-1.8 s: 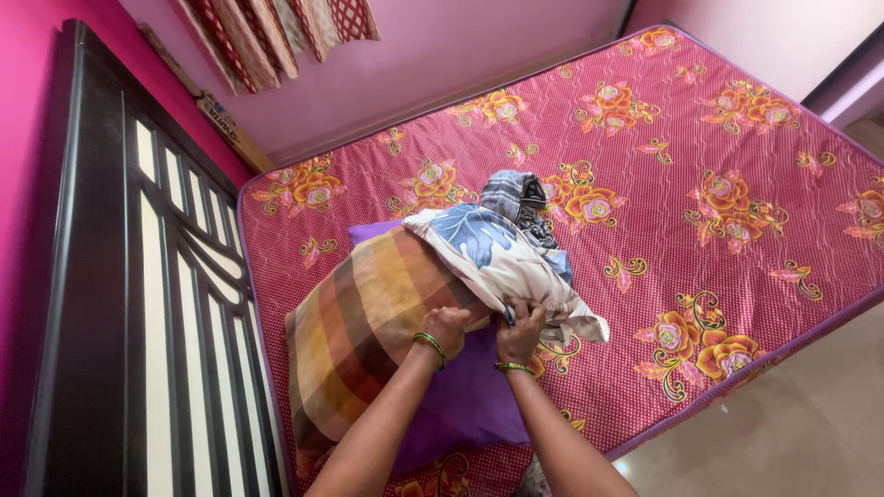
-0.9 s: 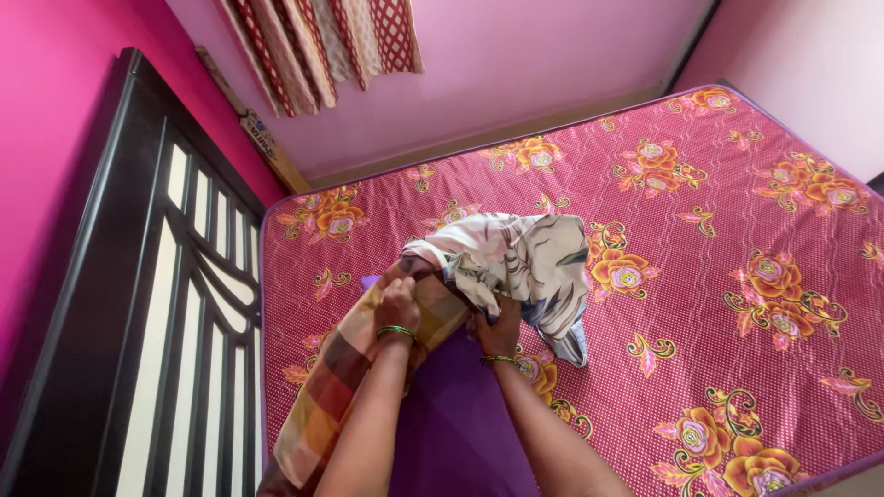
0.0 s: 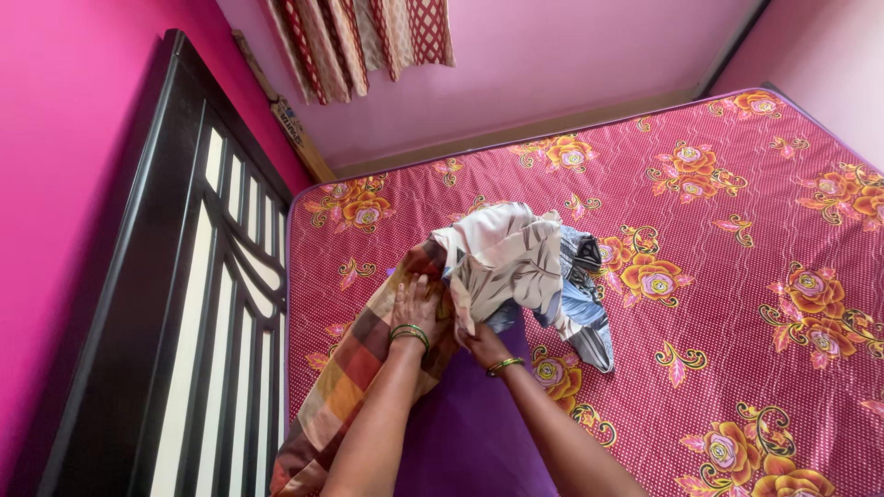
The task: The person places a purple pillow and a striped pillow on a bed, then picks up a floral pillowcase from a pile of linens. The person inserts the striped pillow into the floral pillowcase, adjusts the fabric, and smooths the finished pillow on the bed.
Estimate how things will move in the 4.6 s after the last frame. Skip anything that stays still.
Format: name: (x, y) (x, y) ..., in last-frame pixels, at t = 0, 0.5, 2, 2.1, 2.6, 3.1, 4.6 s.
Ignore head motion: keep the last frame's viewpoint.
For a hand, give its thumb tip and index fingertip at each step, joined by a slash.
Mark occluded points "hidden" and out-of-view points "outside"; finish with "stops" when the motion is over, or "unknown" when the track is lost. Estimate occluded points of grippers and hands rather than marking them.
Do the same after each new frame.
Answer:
brown and yellow plaid striped pillow: (380, 345) (380, 351) (419, 358) (422, 361) (434, 390) (430, 390) (471, 421)
white pillowcase with blue leaf print: (518, 262) (515, 275) (538, 310) (550, 321) (565, 344) (539, 340) (584, 337)
left hand: (439, 318)/(435, 287) (448, 329)/(444, 295) (482, 374)/(475, 348) (494, 387)/(490, 363) (461, 379)/(451, 338) (445, 386)/(443, 348) (529, 400)/(518, 360)
right hand: (459, 333)/(461, 336) (453, 338)/(465, 332) (442, 349)/(451, 347) (450, 339)/(461, 331) (497, 326)/(511, 324) (436, 347)/(446, 349) (568, 349)/(579, 357)

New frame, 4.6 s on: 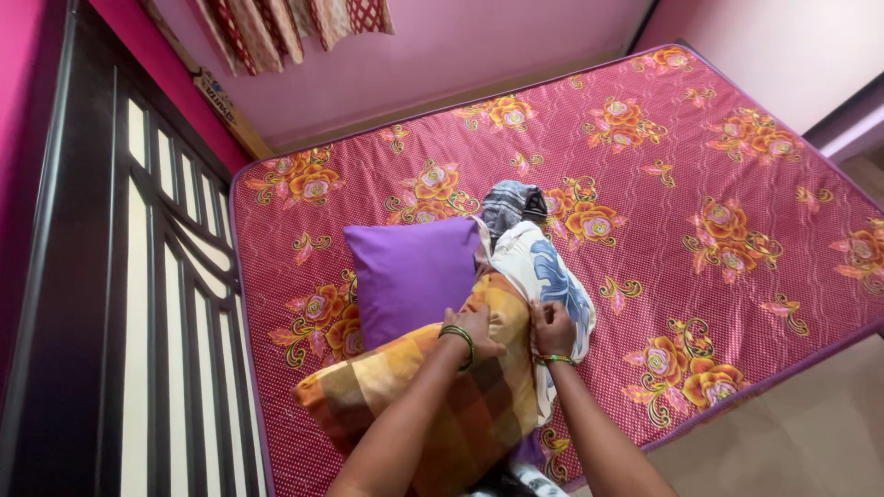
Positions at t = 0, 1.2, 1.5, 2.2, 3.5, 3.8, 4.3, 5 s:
brown and yellow plaid striped pillow: (449, 380) (489, 421) (491, 409) (486, 399) (439, 391) (445, 395) (454, 385) (451, 318)
white pillowcase with blue leaf print: (546, 290) (567, 310) (555, 307) (543, 314) (513, 315) (519, 318) (523, 304) (529, 255)
left hand: (502, 353)/(487, 318) (525, 368)/(522, 357) (501, 349)/(482, 330) (455, 365)/(453, 353) (429, 409)/(375, 352) (432, 409)/(390, 368) (424, 358)/(411, 367) (429, 280)/(416, 284)
right hand: (532, 303)/(541, 309) (521, 327)/(520, 337) (519, 340)/(522, 340) (499, 355)/(498, 333) (455, 354)/(476, 318) (476, 351)/(485, 347) (486, 336)/(496, 335) (490, 267)/(502, 268)

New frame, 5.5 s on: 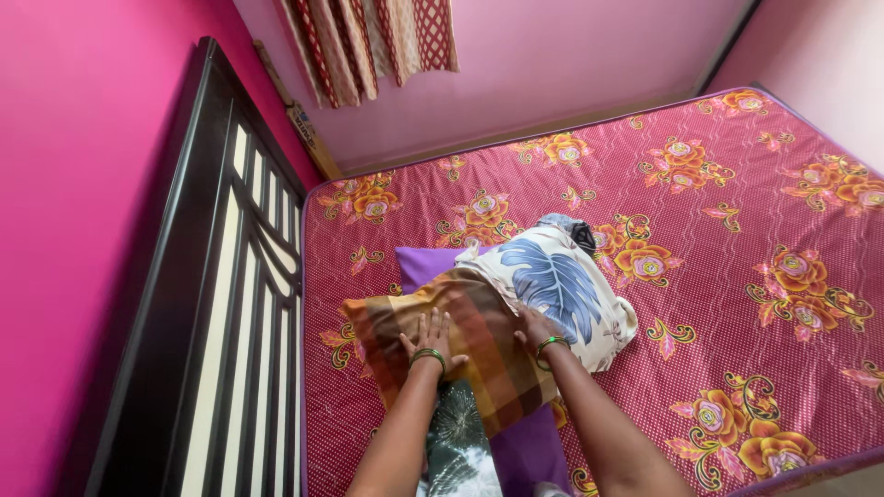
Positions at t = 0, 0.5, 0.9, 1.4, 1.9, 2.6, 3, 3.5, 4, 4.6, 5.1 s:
brown and yellow plaid striped pillow: (467, 331) (471, 321) (484, 329) (463, 344) (463, 344) (463, 344) (463, 344) (463, 344) (455, 346) (458, 341) (455, 337)
white pillowcase with blue leaf print: (552, 290) (559, 283) (579, 299) (569, 301) (572, 305) (551, 304) (547, 299) (547, 300) (549, 300) (549, 295) (601, 298)
left hand: (465, 362)/(444, 312) (484, 374)/(465, 326) (525, 372)/(500, 336) (529, 360)/(508, 337) (515, 350)/(494, 309) (494, 371)/(475, 310) (483, 360)/(467, 306) (478, 355)/(465, 305) (491, 360)/(489, 347) (508, 392)/(497, 394) (511, 299)/(499, 309)
right hand: (517, 331)/(518, 306) (545, 344)/(547, 331) (609, 365)/(602, 359) (651, 378)/(644, 372) (588, 385)/(582, 383) (540, 419)/(542, 416) (551, 405)/(588, 388) (552, 402)/(553, 402) (553, 399)/(555, 398) (555, 384)/(555, 388) (560, 312)/(555, 320)

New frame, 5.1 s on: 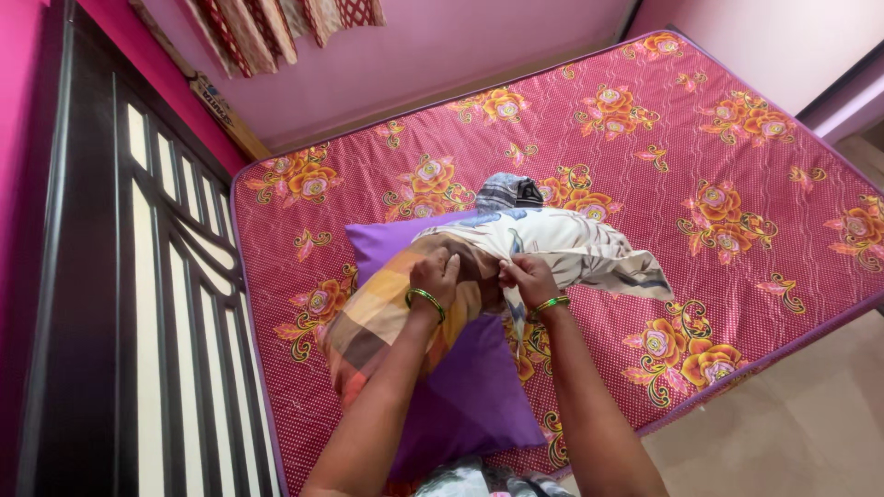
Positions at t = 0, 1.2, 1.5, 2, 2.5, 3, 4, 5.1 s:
brown and yellow plaid striped pillow: (407, 304) (401, 323) (403, 331) (416, 353) (430, 361) (419, 366) stops
white pillowcase with blue leaf print: (541, 248) (527, 271) (523, 280) (516, 300) (527, 304) (512, 311) stops
left hand: (458, 260)/(448, 271) (469, 300)/(465, 301) (474, 329)/(471, 326) (496, 399)/(490, 394) (458, 357)/(463, 331) (450, 313)/(451, 322) (442, 338)/(433, 347) (363, 322)/(312, 332)
right hand: (505, 267)/(500, 275) (474, 294)/(471, 299) (468, 314)/(481, 329) (488, 356)/(510, 344) (476, 354)/(483, 358) (445, 386)/(458, 389) (458, 329)/(484, 293) (453, 332)/(482, 295)

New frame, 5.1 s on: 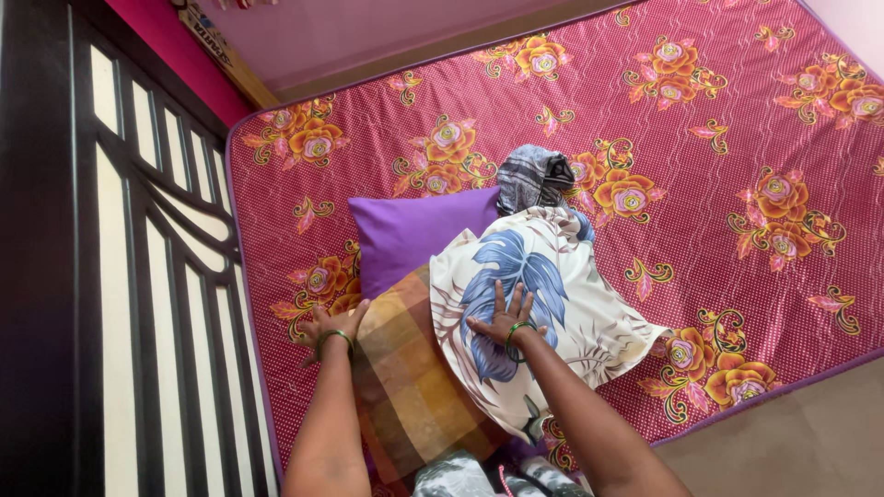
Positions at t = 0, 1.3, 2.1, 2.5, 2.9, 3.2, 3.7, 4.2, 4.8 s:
brown and yellow plaid striped pillow: (428, 362) (469, 371) (462, 376) (445, 367) (448, 366) (448, 362) (444, 367) stops
white pillowcase with blue leaf print: (536, 306) (594, 302) (609, 312) (604, 357) (602, 360) (602, 353) (604, 353) (593, 344) (592, 344)
left hand: (369, 305)/(315, 311) (483, 351)/(468, 343) (516, 391)/(521, 323) (499, 372)/(497, 334) (490, 369)/(491, 332) (493, 366)/(491, 329) (494, 354)/(496, 328) (477, 308)/(469, 301) (479, 319)/(474, 320)
right hand: (465, 324)/(500, 283) (536, 257)/(557, 253) (545, 288)/(547, 287) (495, 343)/(493, 337) (498, 359)/(498, 357) (497, 361)/(498, 357) (491, 359)/(486, 351) (515, 357)/(514, 351) (550, 312)/(555, 290)

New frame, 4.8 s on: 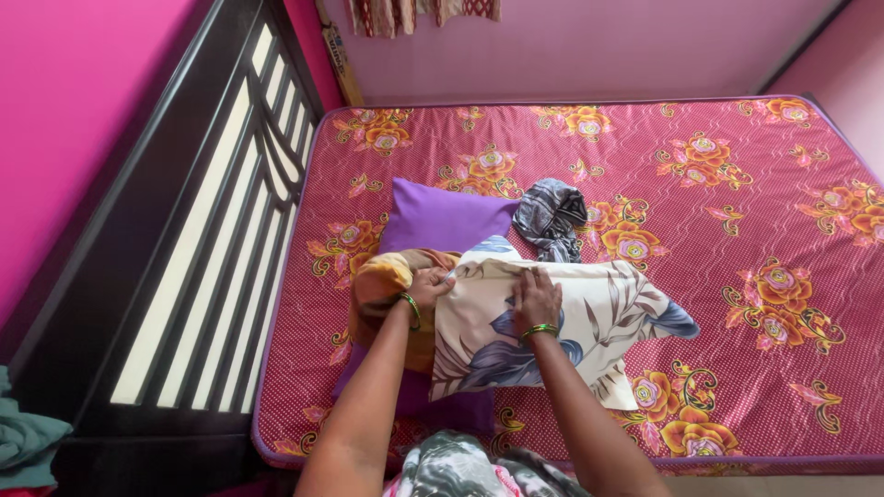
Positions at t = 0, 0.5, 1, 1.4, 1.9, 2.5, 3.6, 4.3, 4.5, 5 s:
brown and yellow plaid striped pillow: (417, 315) (415, 322) (418, 315) (417, 308) (417, 317) (413, 314) (409, 287) (437, 295) (439, 293) (498, 282)
white pillowcase with blue leaf print: (546, 324) (542, 335) (546, 327) (547, 325) (546, 333) (530, 317) (527, 295) (537, 289) (537, 282) (599, 285)
left hand: (456, 279)/(453, 282) (444, 338)/(451, 295) (419, 359)/(455, 292) (420, 348)/(457, 294) (441, 340)/(449, 313) (446, 329)/(455, 294) (386, 252)/(350, 233) (441, 278)/(414, 248) (451, 270)/(428, 238) (532, 243)/(507, 220)
right hand: (514, 285)/(523, 270) (504, 291)/(515, 300) (489, 287)/(501, 289) (477, 272)/(497, 280) (467, 256)/(473, 274) (450, 271)/(455, 267) (440, 289)/(479, 256) (445, 287)/(474, 256) (447, 290)/(479, 255) (537, 263)/(569, 236)

